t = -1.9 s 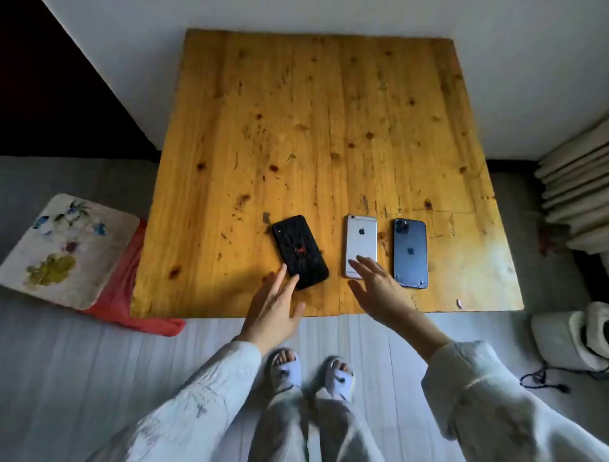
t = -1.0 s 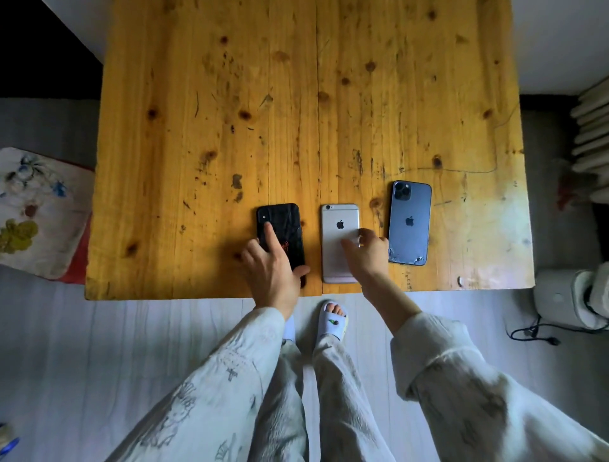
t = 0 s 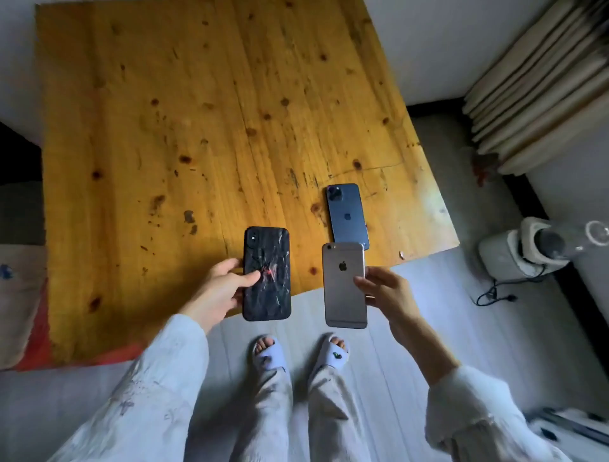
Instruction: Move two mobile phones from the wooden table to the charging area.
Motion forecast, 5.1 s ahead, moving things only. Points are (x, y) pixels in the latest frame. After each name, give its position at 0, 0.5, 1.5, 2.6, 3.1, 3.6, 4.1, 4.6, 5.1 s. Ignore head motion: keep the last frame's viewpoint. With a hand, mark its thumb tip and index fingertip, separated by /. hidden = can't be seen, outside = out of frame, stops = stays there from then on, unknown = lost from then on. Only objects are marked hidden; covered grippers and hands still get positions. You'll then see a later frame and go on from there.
black phone with spider case: (266, 273) outside hidden hidden hidden hidden hidden hidden hidden
silver iPhone: (344, 285) outside hidden hidden hidden hidden hidden hidden hidden
left hand: (261, 275)/(256, 259) (481, 460)/(484, 434) unknown
right hand: (356, 281)/(355, 280) outside unknown

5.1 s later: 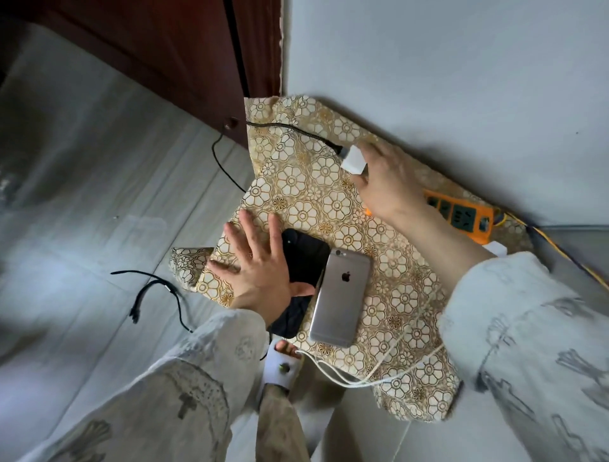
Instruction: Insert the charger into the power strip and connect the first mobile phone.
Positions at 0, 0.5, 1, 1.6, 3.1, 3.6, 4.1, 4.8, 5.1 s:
small white charger cube: (353, 159) (354, 158) (420, 189) (411, 196) (411, 198) stops
black multi-head charging cable: (164, 285) (164, 285) (164, 285) (164, 285) (164, 285) (288, 157) (263, 193) (121, 218) (126, 317)
left hand: (318, 284)/(269, 211) (319, 286)/(274, 211) (316, 288)/(277, 212) (315, 288)/(276, 212) (316, 287)/(274, 210) (314, 286)/(274, 209) (281, 246)/(245, 217) (138, 270)/(150, 276) (36, 296)/(65, 320)
right hand: (353, 173)/(359, 136) (347, 168)/(349, 149) (416, 200)/(415, 165) (404, 206)/(408, 180) (403, 210)/(412, 189) (299, 176)/(291, 137) (295, 193)/(275, 195) (215, 335)/(223, 272) (151, 348)/(164, 342)

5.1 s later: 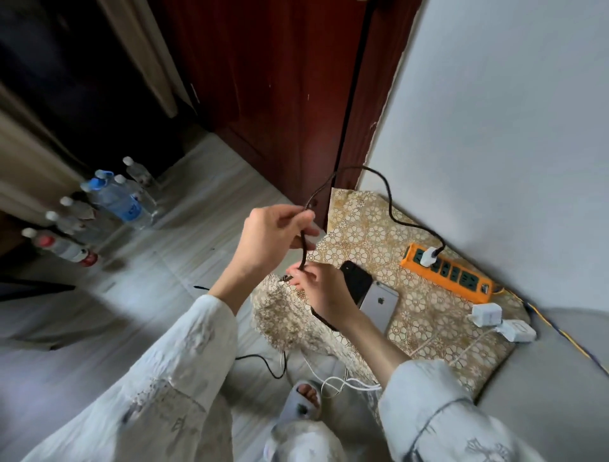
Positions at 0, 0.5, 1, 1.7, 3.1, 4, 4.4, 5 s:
black multi-head charging cable: (304, 238) (281, 213) outside hidden hidden hidden hidden hidden
left hand: (308, 209)/(316, 215) (241, 250)/(250, 256) outside unknown
right hand: (292, 268)/(290, 275) (336, 149)/(316, 161) (242, 88)/(220, 103) unknown

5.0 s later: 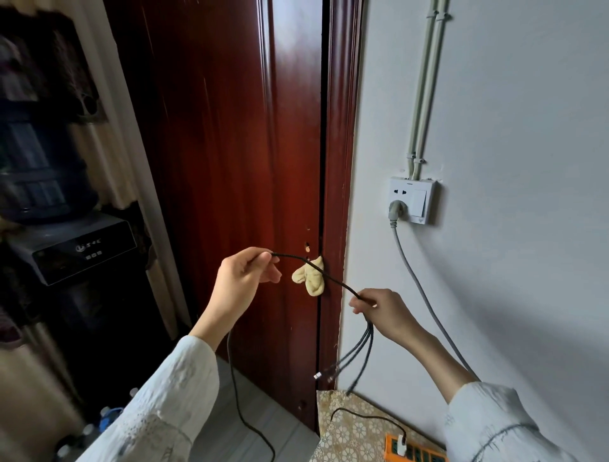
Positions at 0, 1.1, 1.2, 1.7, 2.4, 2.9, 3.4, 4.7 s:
black multi-head charging cable: (319, 270) (330, 294) (323, 300) (301, 309) (292, 320) (290, 359) (269, 430) outside
left hand: (265, 253)/(279, 259) (297, 301)/(304, 306) (289, 273)/(296, 275) (301, 278)/(310, 269) (288, 295)/(300, 287) (282, 327)/(285, 316) (268, 433)/(280, 425) outside
right hand: (351, 299)/(351, 310) (328, 271)/(314, 275) (318, 287)/(307, 279) (323, 291)/(314, 293) (326, 266)/(323, 271) (303, 306)/(303, 307) (315, 398)/(311, 398) outside

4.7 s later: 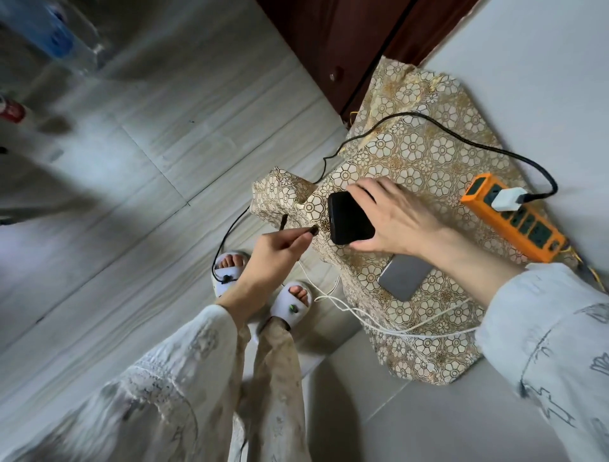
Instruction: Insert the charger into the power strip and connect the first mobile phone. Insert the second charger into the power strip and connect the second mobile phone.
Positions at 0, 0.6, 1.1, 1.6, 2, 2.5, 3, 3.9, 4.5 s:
black phone with spider case: (362, 216) (356, 218) (363, 217) (369, 218) (368, 209) (352, 201) (346, 199) stops
black multi-head charging cable: (290, 236) (296, 243) (301, 241) (307, 249) (309, 258) (284, 243) stops
larger white charger: (543, 271) (543, 271) (543, 271) (543, 271) (543, 271) (543, 271) (543, 271) (552, 230) (541, 225)
white charging cable: (404, 330) (404, 330) (404, 330) (404, 330) (404, 330) (404, 330) (404, 330) (468, 327) (469, 320)
left hand: (307, 233)/(316, 231) (304, 236)/(316, 236) (311, 232)/(320, 235) (316, 239)/(328, 248) (309, 248)/(314, 242) (298, 227)/(307, 204) (384, 247)/(404, 201) (381, 247)/(410, 189) (382, 246)/(409, 188)
right hand: (350, 245)/(350, 187) (349, 256)/(345, 197) (352, 252)/(351, 194) (358, 256)/(351, 197) (360, 244)/(332, 193) (355, 222)/(322, 180) (468, 266)/(477, 254) (560, 244)/(548, 259) (563, 228)/(559, 240)

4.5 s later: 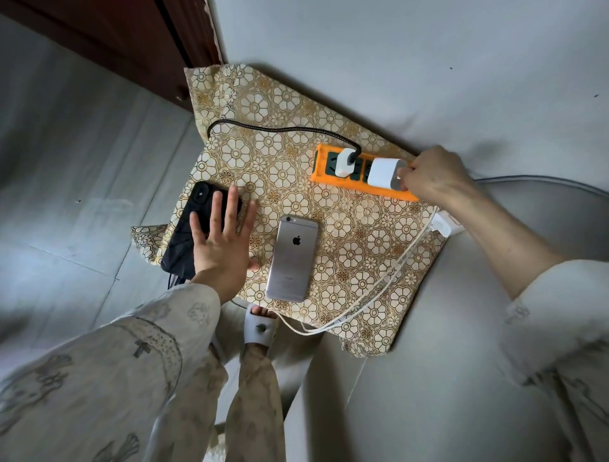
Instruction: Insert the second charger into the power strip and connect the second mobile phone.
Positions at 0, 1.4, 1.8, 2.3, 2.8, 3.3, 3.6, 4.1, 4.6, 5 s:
white charging cable: (371, 289) (346, 297) (340, 306) (275, 378) hidden hidden outside hidden outside (367, 350)
left hand: (260, 258)/(249, 196) (259, 257)/(249, 195) (238, 307)/(274, 275) unknown
right hand: (402, 169)/(411, 178) (316, 304)/(309, 314) (361, 312)/(340, 316) outside/(353, 435) unknown

